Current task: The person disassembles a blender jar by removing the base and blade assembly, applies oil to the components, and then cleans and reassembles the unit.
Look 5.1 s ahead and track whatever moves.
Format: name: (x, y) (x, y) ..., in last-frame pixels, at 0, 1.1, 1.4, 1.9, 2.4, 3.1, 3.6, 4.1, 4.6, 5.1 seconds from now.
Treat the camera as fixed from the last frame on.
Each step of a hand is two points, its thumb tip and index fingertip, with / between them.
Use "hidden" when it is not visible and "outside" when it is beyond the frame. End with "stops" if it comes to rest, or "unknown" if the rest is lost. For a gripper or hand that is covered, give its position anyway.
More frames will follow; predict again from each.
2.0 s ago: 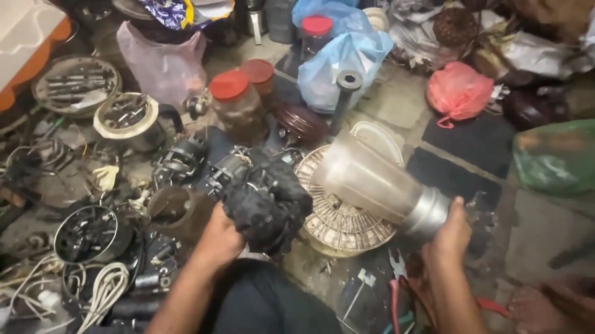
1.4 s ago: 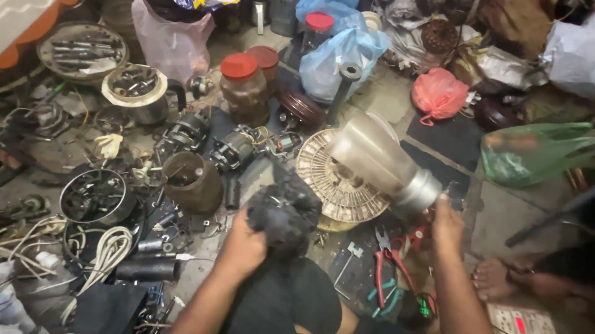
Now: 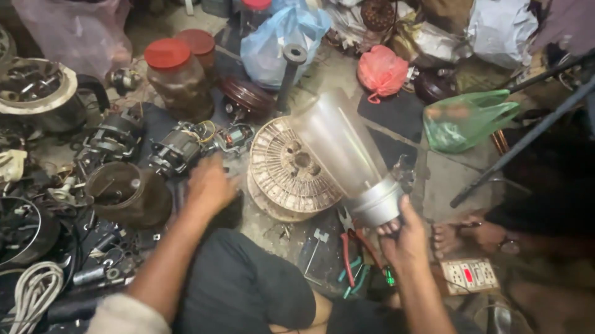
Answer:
clear blender jar with metal base: (344, 158) (211, 100) (159, 96) (141, 111) (170, 115) (361, 249) (361, 251) (293, 251) (279, 269) (455, 255)
black cloth rag: (226, 206) (225, 192) (225, 192) (225, 192) (225, 192) (225, 192) (225, 192) (225, 192) (225, 192) (220, 200)
left hand: (241, 180)/(221, 158) (204, 100)/(163, 133) (136, 103)/(110, 134) (88, 122)/(103, 121) (121, 125)/(115, 139) (342, 290)/(341, 297) (362, 316)/(336, 295) (316, 255)/(310, 237) (318, 259)/(320, 249) (236, 179)/(235, 193)
right hand: (407, 194)/(398, 209) (260, 208)/(256, 203) (258, 221)/(253, 213) (297, 218)/(296, 205) (337, 182)/(341, 169) (345, 220)/(350, 210) (357, 229)/(352, 213) (387, 224)/(362, 210) (365, 261)/(349, 242) (437, 257)/(419, 239)

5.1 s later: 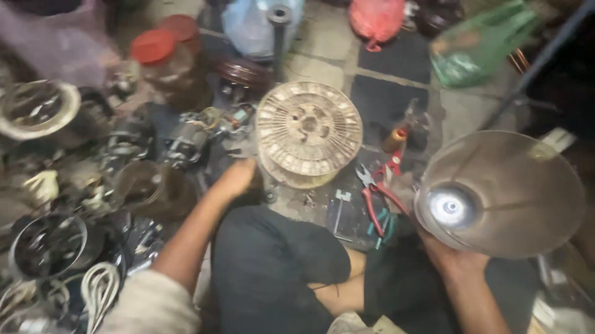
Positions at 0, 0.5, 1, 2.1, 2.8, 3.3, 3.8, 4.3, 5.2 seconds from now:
clear blender jar with metal base: (493, 197) (449, 234) (368, 179) (346, 159) (329, 184) (313, 168) (308, 139) (321, 58) (320, 69)
black cloth rag: (232, 181) (222, 160) hidden (230, 163) stops
left hand: (245, 157)/(246, 171) (251, 170)/(252, 167) (278, 155)/(274, 140) (286, 155)/(277, 147) (247, 170)/(254, 184) (242, 188)/(245, 197) (283, 180)/(279, 156) (268, 67)/(279, 72) (281, 88)/(287, 77)
right hand: (473, 202)/(449, 186) (470, 211)/(453, 198) (464, 194)/(438, 174) (433, 163)/(435, 134) (412, 222)/(440, 152) (413, 161)/(392, 144) (395, 164)/(369, 152) (406, 167)/(408, 160) (370, 217)/(380, 218)

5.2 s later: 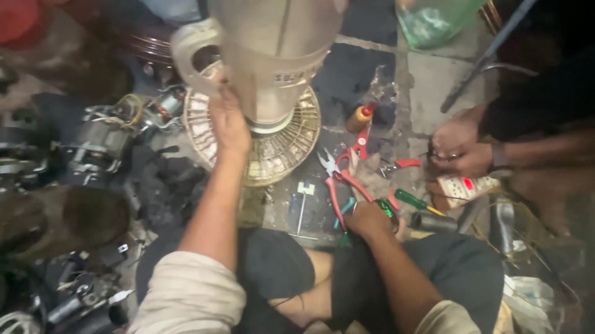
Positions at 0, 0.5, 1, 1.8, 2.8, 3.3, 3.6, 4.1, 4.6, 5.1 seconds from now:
clear blender jar with metal base: (271, 56) (279, 51) (278, 52) (298, 50) (303, 52) (296, 51) (288, 54) (294, 53) stops
small green-handled screwdriver: hidden (357, 203) (316, 131) (323, 144) (300, 145) (331, 159) (310, 154) (307, 142) (318, 130) (318, 138)
left hand: (221, 87)/(231, 67) (289, 142)/(245, 87) (291, 140)/(253, 95) (297, 137)/(259, 98) (297, 138)/(255, 97) (301, 139)/(263, 97) (301, 137)/(264, 100) (300, 129)/(249, 91) (304, 130)/(250, 92) (301, 131)/(244, 93)
right hand: (346, 214)/(356, 213) (354, 204)/(358, 188) (325, 139)/(322, 127) (338, 159)/(326, 143) (320, 164)/(300, 142) (324, 163)/(323, 147) (311, 153)/(304, 138) (305, 135)/(300, 121) (317, 128)/(315, 112) (314, 142)/(311, 123)

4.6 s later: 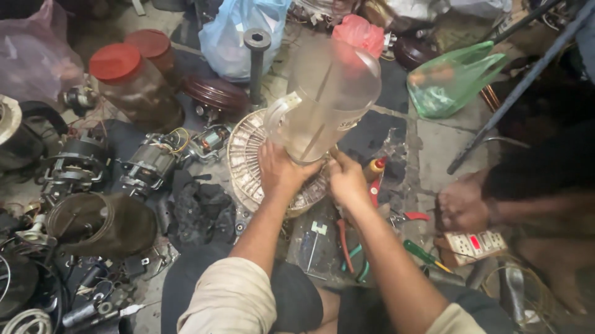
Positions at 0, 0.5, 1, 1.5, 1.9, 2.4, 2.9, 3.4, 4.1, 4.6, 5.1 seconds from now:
small green-handled screwdriver: (333, 162) (333, 168) (337, 164) (334, 161) (330, 172) (331, 171) (327, 169) (328, 165) (325, 160) (327, 163) (311, 178)
left hand: (322, 159)/(283, 126) (320, 160)/(278, 126) (319, 161)/(281, 126) (324, 159)/(282, 125) (321, 160)/(281, 127) (308, 173)/(281, 128) (314, 160)/(279, 120) (313, 156)/(273, 122) (312, 158)/(279, 112) (311, 162)/(280, 117) (318, 157)/(280, 128)
right hand: (333, 160)/(332, 148) (329, 170)/(328, 156) (338, 154)/(333, 142) (338, 164)/(331, 153) (329, 170)/(327, 154) (331, 174)/(330, 162) (325, 172)/(324, 157) (329, 167)/(326, 154) (324, 164)/(319, 151) (326, 170)/(321, 154) (313, 182)/(309, 166)

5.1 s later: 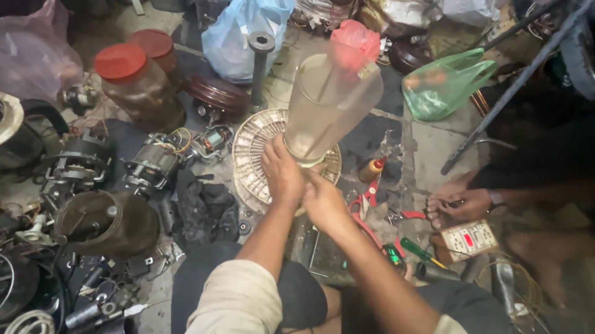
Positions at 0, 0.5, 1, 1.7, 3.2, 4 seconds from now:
clear blender jar with metal base: (327, 107) (304, 92) (283, 83) (289, 91) stops
small green-handled screwdriver: (309, 181) (316, 239) stops
oil bottle with red nozzle: (372, 169) (372, 169) (372, 160) (344, 95) (335, 96) (344, 105)
left hand: (315, 160)/(277, 131) (317, 143)/(276, 111) (282, 116)/(276, 97) (287, 116)/(287, 104) stops
right hand: (311, 185)/(307, 170) (358, 195)/(374, 190) (362, 168)/(375, 162) (366, 104)/(355, 87) (357, 102)/(348, 87) (354, 125)/(353, 99)

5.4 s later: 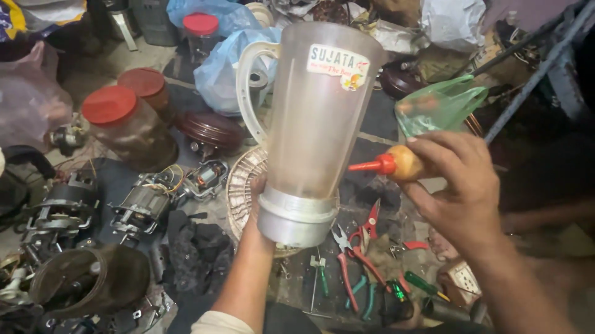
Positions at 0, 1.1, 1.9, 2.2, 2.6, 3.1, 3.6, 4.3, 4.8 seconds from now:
clear blender jar with metal base: (314, 135) (312, 128) (298, 127) (296, 116) (276, 123) (270, 112) (272, 119) (291, 125) (276, 122)
oil bottle with red nozzle: (402, 163) (365, 158) (389, 188) (371, 201) (371, 197) (371, 197) (371, 197) (371, 197) hidden
red-handled pliers: (349, 257) (349, 257) (349, 257) (349, 257) (349, 257) (369, 255) (361, 235) (365, 217) (354, 234)
left hand: (262, 175)/(297, 162) (258, 168)/(300, 154) (297, 179)/(308, 151) (317, 180)/(291, 140) (301, 162)/(279, 137) (297, 161)/(285, 135) (301, 168)/(283, 140) (290, 176)/(294, 145) (267, 168)/(284, 151)
right hand: (404, 179)/(417, 141) (385, 163)/(374, 134) (374, 192)/(386, 186) (360, 206)/(373, 199) (362, 231)/(381, 213) (363, 274)/(368, 257) (347, 234)/(356, 215) (356, 229)/(362, 205) (338, 243)/(339, 230)

